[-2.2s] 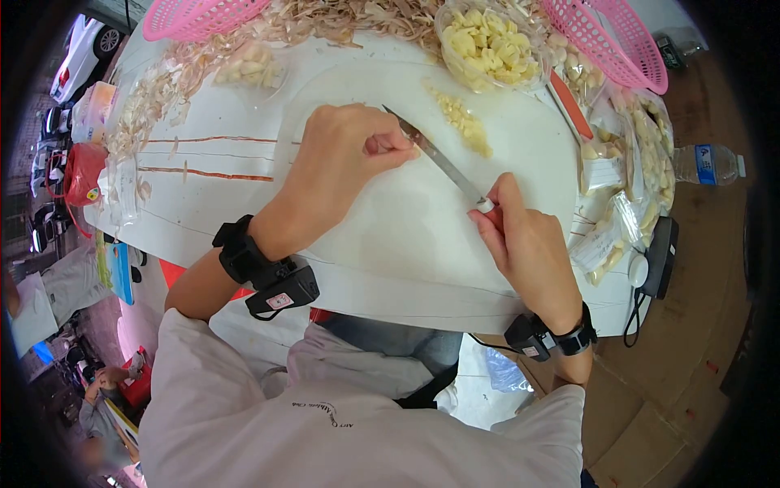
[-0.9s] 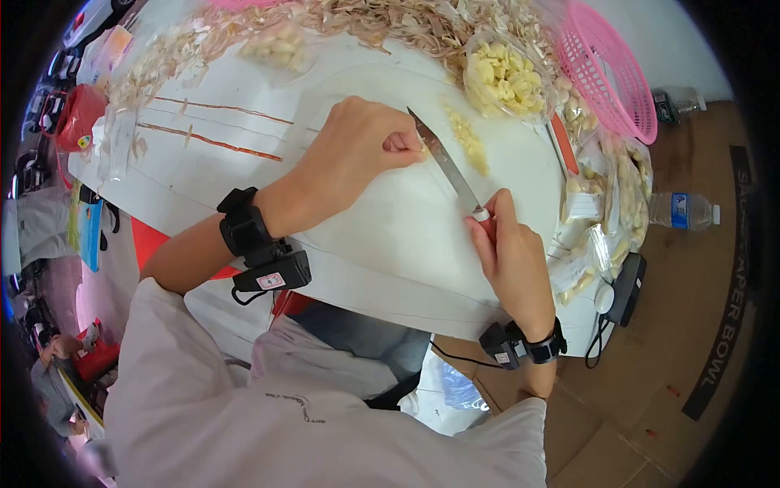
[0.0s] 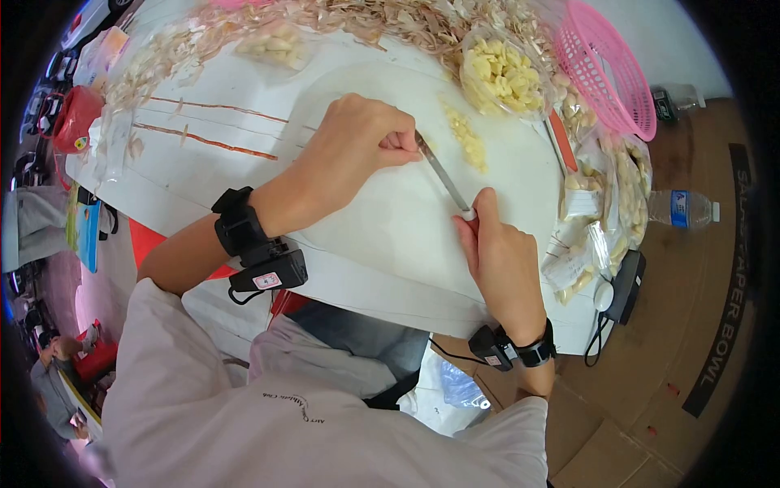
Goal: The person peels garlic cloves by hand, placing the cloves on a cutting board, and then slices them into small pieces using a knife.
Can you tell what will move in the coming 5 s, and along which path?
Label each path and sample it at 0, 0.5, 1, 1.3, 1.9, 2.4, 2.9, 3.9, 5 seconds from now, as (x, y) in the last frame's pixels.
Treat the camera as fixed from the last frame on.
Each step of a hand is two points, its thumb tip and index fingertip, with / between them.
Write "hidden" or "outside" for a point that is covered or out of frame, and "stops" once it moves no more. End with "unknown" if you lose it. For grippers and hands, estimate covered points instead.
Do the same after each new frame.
left hand: (415, 155)/(402, 150) (412, 153)/(399, 148) (413, 154)/(403, 149) (411, 154)/(403, 148) (416, 154)/(402, 147) (414, 156)/(401, 149) (414, 155)/(397, 147) (410, 154)/(399, 146) (401, 147)/(397, 139)

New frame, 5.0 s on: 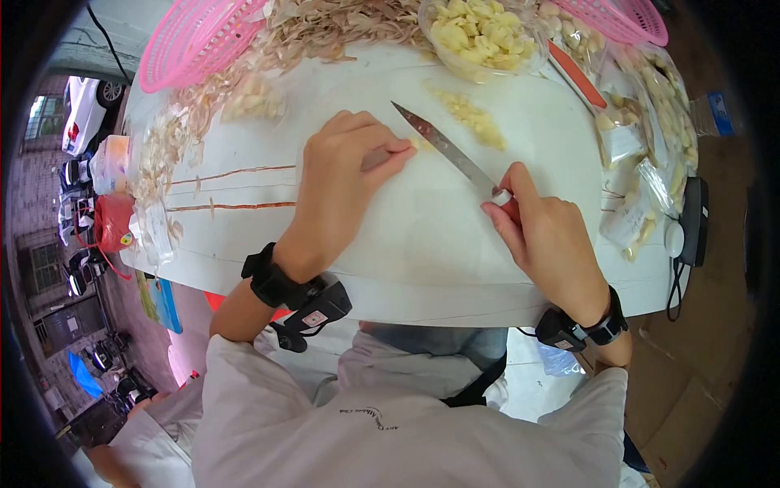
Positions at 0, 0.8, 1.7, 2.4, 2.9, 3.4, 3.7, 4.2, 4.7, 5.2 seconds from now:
paring knife with red handle: (467, 166) (453, 166) (452, 161) (450, 161) (446, 161) (448, 160) (448, 159) (442, 157) stops
right hand: (488, 208)/(506, 192) (473, 211)/(502, 208) (497, 218)/(472, 165) (499, 220)/(464, 162) (494, 216)/(461, 160) (496, 217)/(462, 163) (499, 222)/(460, 159) (491, 214)/(457, 161) (492, 214)/(459, 159) (497, 221)/(455, 158)

